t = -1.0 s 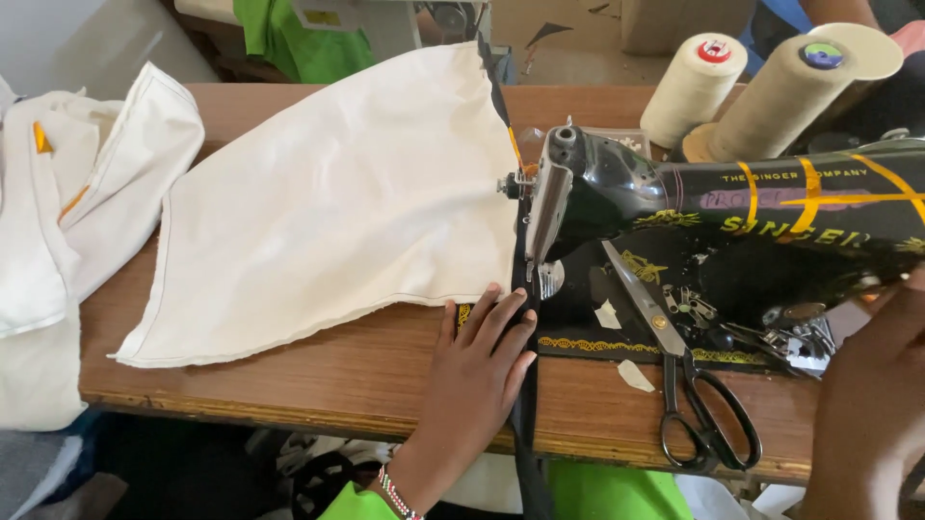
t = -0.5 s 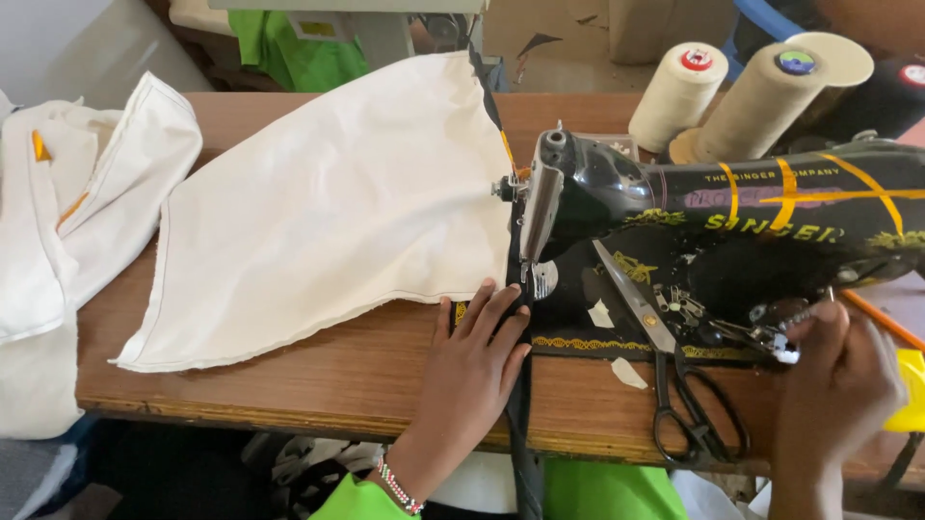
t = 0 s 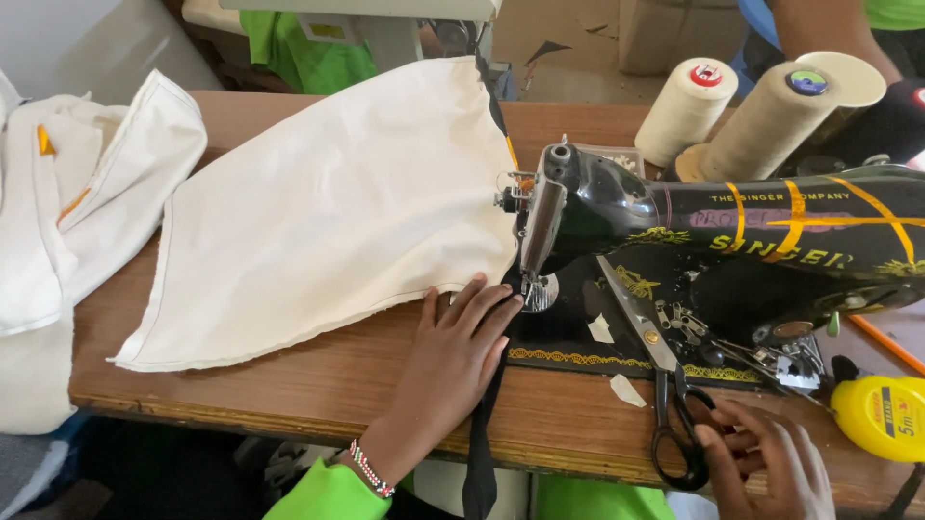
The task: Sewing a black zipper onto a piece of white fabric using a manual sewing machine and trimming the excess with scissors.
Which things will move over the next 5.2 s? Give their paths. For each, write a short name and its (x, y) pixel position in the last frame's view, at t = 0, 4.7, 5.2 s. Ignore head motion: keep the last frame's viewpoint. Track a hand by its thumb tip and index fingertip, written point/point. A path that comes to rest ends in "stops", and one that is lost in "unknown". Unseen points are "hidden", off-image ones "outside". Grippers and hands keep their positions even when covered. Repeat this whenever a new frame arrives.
black-handled scissors: (665, 364) outside outside
white fabric panel: (350, 214) (299, 308) (296, 309)
long black zipper tape: (481, 441) outside outside
left hand: (504, 339)/(516, 305) outside/(339, 467) outside/(332, 481)
right hand: (701, 431)/(720, 400) outside outside

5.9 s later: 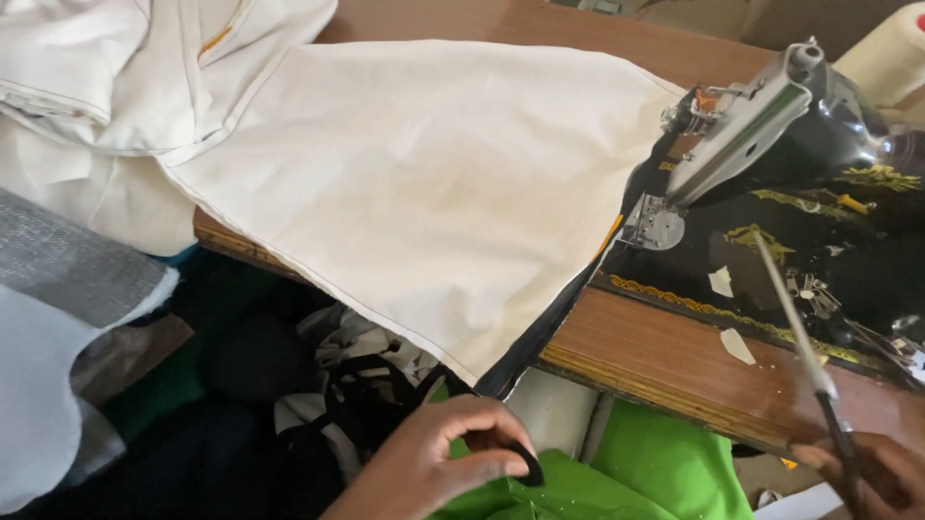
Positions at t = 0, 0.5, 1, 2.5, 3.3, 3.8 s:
black-handled scissors: (821, 384) (797, 327) (790, 317) stops
long black zipper tape: (522, 462) (575, 487) (609, 459) (574, 437) (582, 436) (551, 408)
left hand: (521, 462)/(525, 463) (580, 480)/(594, 472) (617, 442)/(618, 449) (569, 409)/(564, 421) (562, 410)/(609, 467) (571, 423)/(578, 416)
right hand: (803, 457)/(814, 450) (802, 396)/(825, 367) (615, 462)/(626, 449) (575, 446)/(575, 425) (633, 458)/(622, 450) (760, 442)/(739, 407)

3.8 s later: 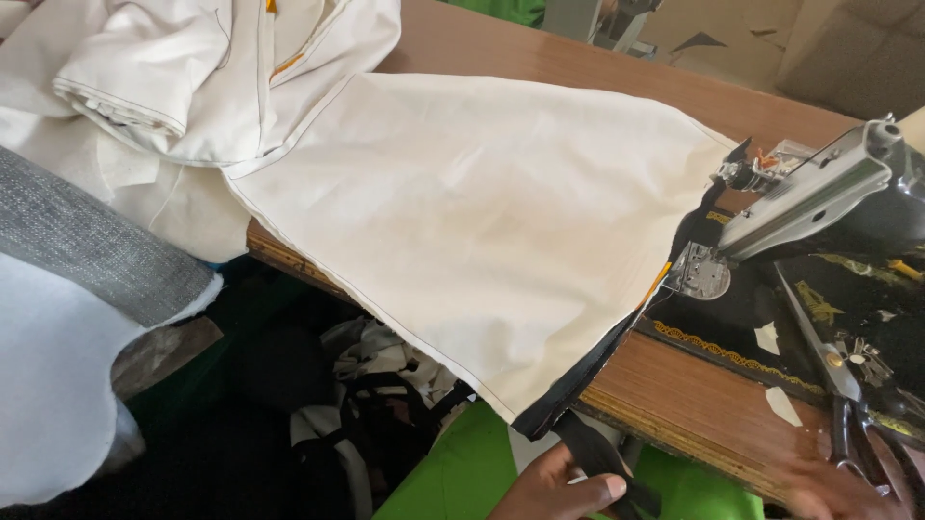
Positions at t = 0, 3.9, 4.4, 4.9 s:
black-handled scissors: (844, 384) hidden hidden (766, 495)
long black zipper tape: (596, 455) (614, 471) (620, 492) (611, 491)
left hand: (617, 474)/(623, 466) (656, 500)/(642, 466) outside/(647, 501) (646, 514)/(628, 472)

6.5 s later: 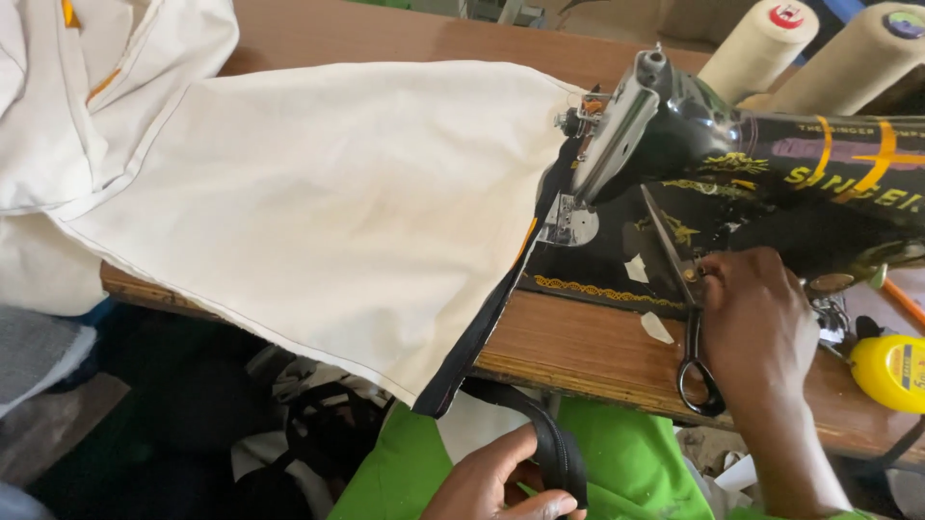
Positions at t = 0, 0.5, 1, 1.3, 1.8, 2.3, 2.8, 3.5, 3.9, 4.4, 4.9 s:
long black zipper tape: (556, 451) (558, 441) (557, 425) (545, 388) (537, 379) (538, 392) (522, 394) (534, 402) (533, 400) (537, 417) (541, 424)
small metal zipper slider: hidden (725, 274) (632, 354) (621, 385) (568, 431) (569, 453) (548, 458) (559, 462) (561, 453) (570, 467) (568, 476)
left hand: (573, 487)/(577, 464) (572, 476)/(567, 458) (569, 456)/(542, 446) (565, 416)/(559, 400) (558, 413)/(553, 386) (558, 436)/(555, 378) (536, 437)/(542, 397) (553, 445)/(552, 407) (553, 438)/(549, 396) (559, 456)/(544, 445) (565, 472)/(522, 457)
right hand: (718, 281)/(712, 265) (749, 281)/(756, 268) (642, 370)/(622, 342) (639, 391)/(610, 367) (575, 449)/(563, 417) (579, 463)/(564, 447) (559, 471)/(546, 464) (573, 470)/(559, 468) (574, 468)/(565, 460) (585, 476)/(576, 463) (583, 484)/(577, 472)

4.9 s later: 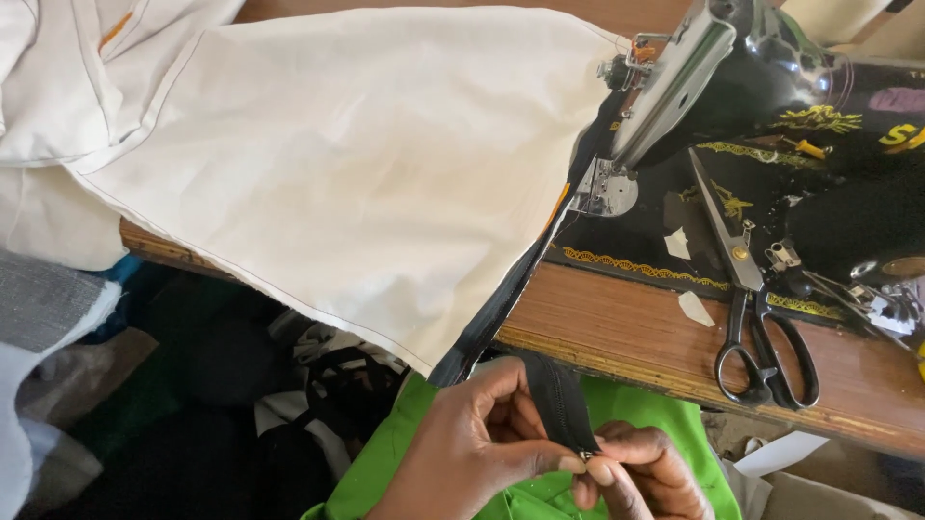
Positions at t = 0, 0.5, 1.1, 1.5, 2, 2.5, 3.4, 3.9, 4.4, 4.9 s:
long black zipper tape: (559, 402) (555, 382) (554, 387) (563, 388) (573, 391) (598, 381) (592, 380) (592, 385) (590, 398) (596, 394)
small metal zipper slider: (585, 456) (582, 433) (579, 436) (571, 438) (571, 432) (588, 432) (583, 427) (584, 433) stops
left hand: (583, 454)/(537, 435) (574, 425)/(574, 399) (579, 439)/(571, 416) (566, 444)/(546, 428) (563, 412)/(564, 418) (579, 424)/(573, 413) (573, 421)/(566, 409) (572, 427)/(563, 416) (566, 432)/(553, 424) (572, 432)/(578, 419)
right hand: (601, 467)/(595, 453) (593, 449)/(589, 428) (588, 448)/(586, 443) (588, 418)/(582, 414) (591, 418)/(576, 417) (652, 426)/(639, 409) (610, 425)/(602, 411) (603, 437)/(602, 424) (596, 448)/(605, 452) (596, 447)/(604, 444)

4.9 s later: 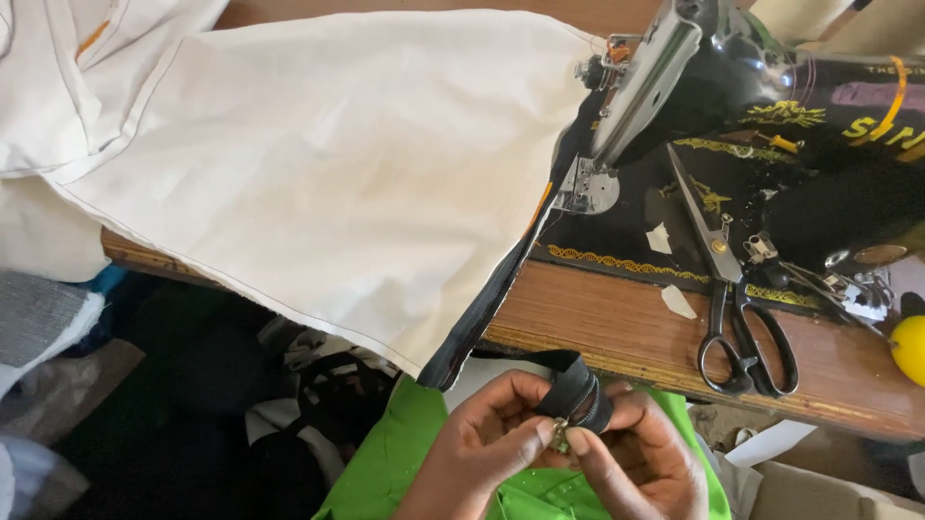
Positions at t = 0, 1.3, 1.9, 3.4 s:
long black zipper tape: (575, 389) (571, 386) (554, 396) (526, 463)
small metal zipper slider: (559, 432) (556, 426) (540, 422) (504, 394)
left hand: (553, 426)/(558, 413) (551, 418)/(557, 410) (545, 422)/(553, 419) (502, 406)/(497, 406)
right hand: (577, 440)/(585, 437) (573, 429)/(587, 436) (552, 432)/(559, 443) (546, 511)/(537, 510)

